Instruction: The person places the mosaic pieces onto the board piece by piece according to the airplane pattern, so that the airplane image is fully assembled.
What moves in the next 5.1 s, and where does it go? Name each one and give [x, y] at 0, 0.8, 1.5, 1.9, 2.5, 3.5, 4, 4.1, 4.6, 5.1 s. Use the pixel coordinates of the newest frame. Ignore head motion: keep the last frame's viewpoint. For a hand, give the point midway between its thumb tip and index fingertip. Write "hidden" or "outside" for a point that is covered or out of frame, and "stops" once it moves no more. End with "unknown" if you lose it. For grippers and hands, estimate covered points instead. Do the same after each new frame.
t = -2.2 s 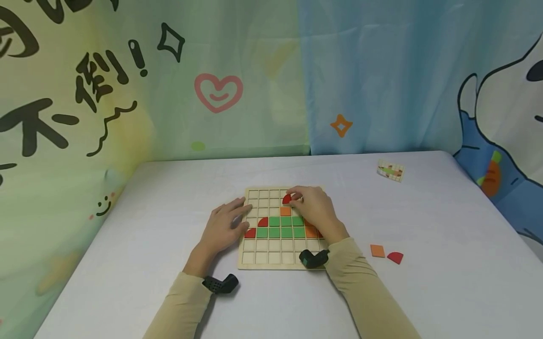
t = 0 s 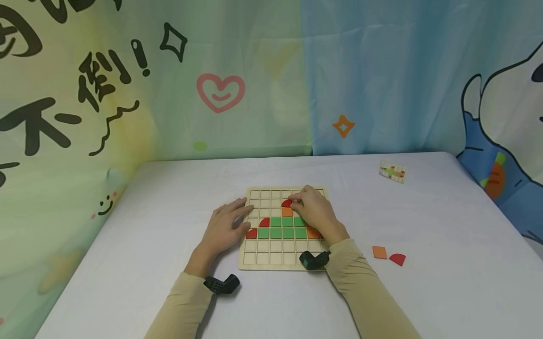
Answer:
orange square tile: [379, 252] [379, 252] [379, 252] [379, 252] [379, 252] [379, 252] [380, 252] [378, 250] [353, 226] [346, 218]
right hand: [295, 200] [294, 199] [293, 200] [293, 203] [299, 202] [376, 219] [377, 225] [378, 224] [356, 217] [350, 218]

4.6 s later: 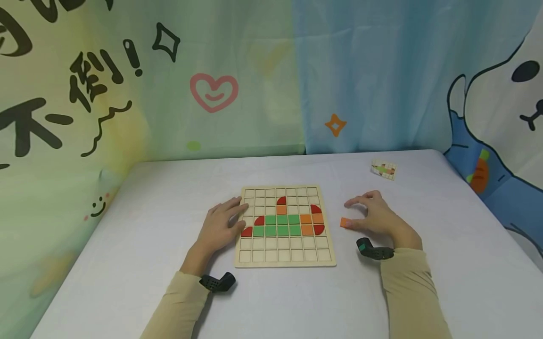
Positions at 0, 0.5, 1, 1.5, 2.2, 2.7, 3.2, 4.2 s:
orange square tile: [345, 222] [339, 215] [338, 214] [338, 214] [339, 213] [338, 211] [337, 210] [309, 214]
right hand: [349, 214] [343, 215] [345, 213] [345, 213] [346, 211] [345, 211] [344, 209] [316, 214]

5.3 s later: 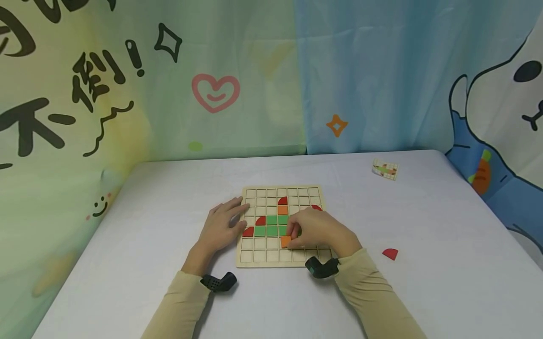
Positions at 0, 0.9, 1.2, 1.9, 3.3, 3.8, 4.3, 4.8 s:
red quarter-circle tile: [390, 253] [390, 253] [390, 253] [390, 253] [391, 253] [381, 243] [365, 224] [349, 217]
right hand: [295, 241] [295, 242] [294, 242] [293, 242] [383, 225] [378, 219] [367, 220] [352, 215]

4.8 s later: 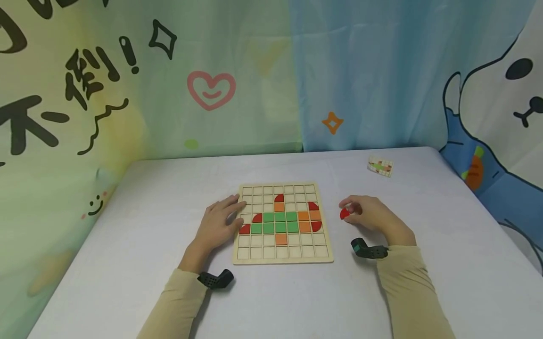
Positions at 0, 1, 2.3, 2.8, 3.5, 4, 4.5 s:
red quarter-circle tile: [344, 214] [343, 210] [322, 210] [294, 230] [284, 248] [282, 250] hidden
right hand: [347, 212] [348, 211] [329, 211] [302, 230] [293, 248] [293, 249] unknown

